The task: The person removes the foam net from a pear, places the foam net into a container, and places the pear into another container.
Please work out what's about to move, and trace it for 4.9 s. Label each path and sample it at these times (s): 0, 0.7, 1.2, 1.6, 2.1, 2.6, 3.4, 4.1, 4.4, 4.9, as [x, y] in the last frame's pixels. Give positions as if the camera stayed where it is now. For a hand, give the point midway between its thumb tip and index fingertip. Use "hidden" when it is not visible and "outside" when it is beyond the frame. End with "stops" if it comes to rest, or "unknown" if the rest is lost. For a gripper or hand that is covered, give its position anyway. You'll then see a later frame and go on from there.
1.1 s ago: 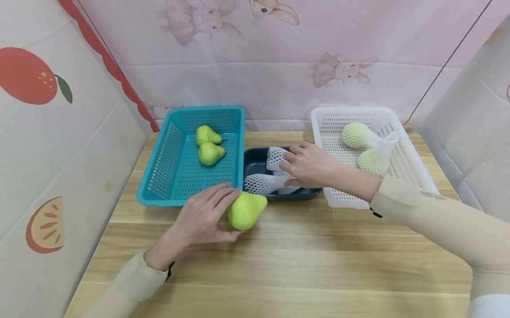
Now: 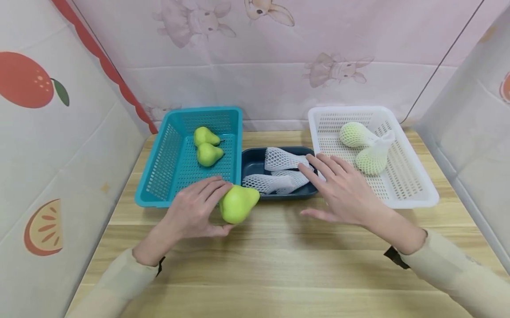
green pear: [238, 203] [224, 189] [209, 168] [206, 158] [211, 159] [216, 163] stops
left hand: [228, 207] [214, 192] [201, 170] [198, 159] [206, 160] [212, 164] [208, 167] [211, 164] [214, 164] [214, 174]
right hand: [295, 188] [311, 195] [316, 197] [318, 198] [318, 198] [317, 198] [317, 198] [323, 196] [330, 195] [342, 189]

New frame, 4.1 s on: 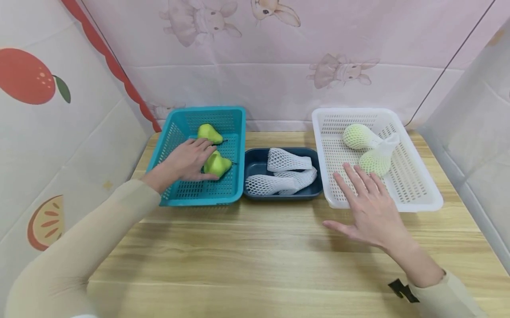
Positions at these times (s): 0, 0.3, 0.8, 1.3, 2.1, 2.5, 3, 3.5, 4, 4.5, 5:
white foam net: [381, 155] [381, 155] [381, 155] [381, 155] [381, 155] [381, 155] [381, 155] [381, 155] [381, 155] [375, 156] [370, 160]
left hand: [214, 163] [217, 164] [217, 174] [220, 184] [224, 196] stops
right hand: [326, 198] [333, 197] [345, 191] [358, 182] [383, 151] [385, 144] [386, 145] [386, 147] [382, 154] [376, 160] [371, 161]

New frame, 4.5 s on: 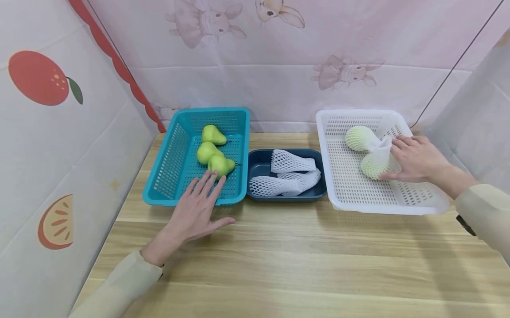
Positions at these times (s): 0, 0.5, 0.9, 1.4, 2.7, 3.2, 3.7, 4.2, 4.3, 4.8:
green pear: [377, 164] [374, 166] [373, 165] [370, 164] [372, 161] [377, 157] [367, 153] [349, 157] [344, 160] [325, 170]
white foam net: [380, 158] [375, 162] [373, 160] [366, 163] [366, 164] [370, 161] [361, 159] [346, 166] [341, 169] [325, 179]
right hand: [381, 162] [375, 163] [374, 161] [367, 164] [374, 163] [377, 158] [366, 155] [349, 159] [344, 161] [326, 171]

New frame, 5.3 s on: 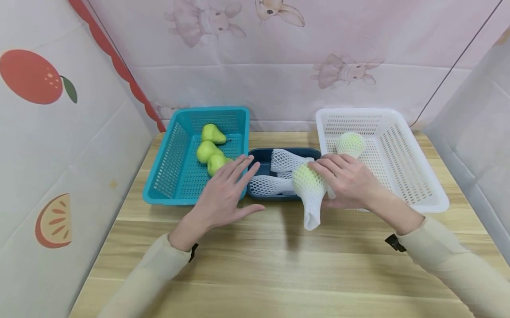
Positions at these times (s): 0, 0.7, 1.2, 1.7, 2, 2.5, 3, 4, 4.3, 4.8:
green pear: [308, 181] [294, 191] [289, 193] [286, 195] [285, 196] [282, 194] [275, 188] [280, 189] [282, 190] [285, 188]
white foam net: [310, 192] [296, 203] [292, 205] [290, 207] [290, 208] [287, 206] [282, 199] [287, 197] [288, 197] [293, 192]
left hand: [258, 187] [274, 190] [278, 192] [279, 193] [276, 196] [273, 194] [266, 187] [270, 188] [272, 190] [275, 191]
right hand: [310, 182] [293, 190] [288, 193] [285, 194] [285, 193] [291, 189] [302, 180] [280, 188] [277, 187] [282, 187]

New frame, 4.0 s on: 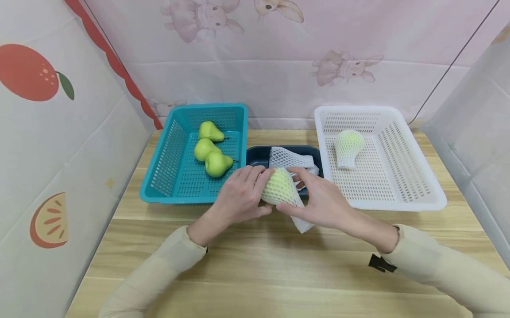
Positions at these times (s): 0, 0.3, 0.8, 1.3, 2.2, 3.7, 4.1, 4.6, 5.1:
green pear: [278, 187] [280, 188] [283, 186] [284, 189] [282, 193] [247, 185] [231, 183] [218, 181] [213, 179]
white foam net: [285, 195] [287, 195] [292, 190] [292, 193] [291, 196] [305, 176] [301, 160] [286, 158] [287, 162]
left hand: [268, 186] [270, 188] [273, 189] [269, 187] [272, 189] [237, 186] [219, 185] [207, 181] [201, 180]
right hand: [278, 186] [275, 185] [281, 185] [282, 189] [279, 190] [298, 172] [293, 156] [277, 154] [283, 159]

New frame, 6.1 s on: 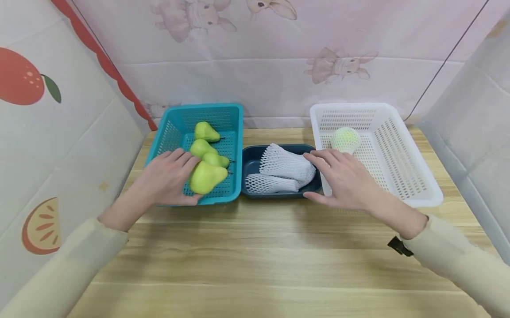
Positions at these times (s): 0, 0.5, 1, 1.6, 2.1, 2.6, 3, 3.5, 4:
green pear: [207, 178] [213, 176] [215, 176] [218, 182] stops
left hand: [196, 178] [205, 177] [207, 176] [209, 180] [209, 177] [207, 169] [208, 175] [217, 180] [220, 178]
right hand: [301, 174] [308, 186] [314, 189] [315, 188] [318, 187] [326, 179] [333, 171] [339, 152] [338, 136]

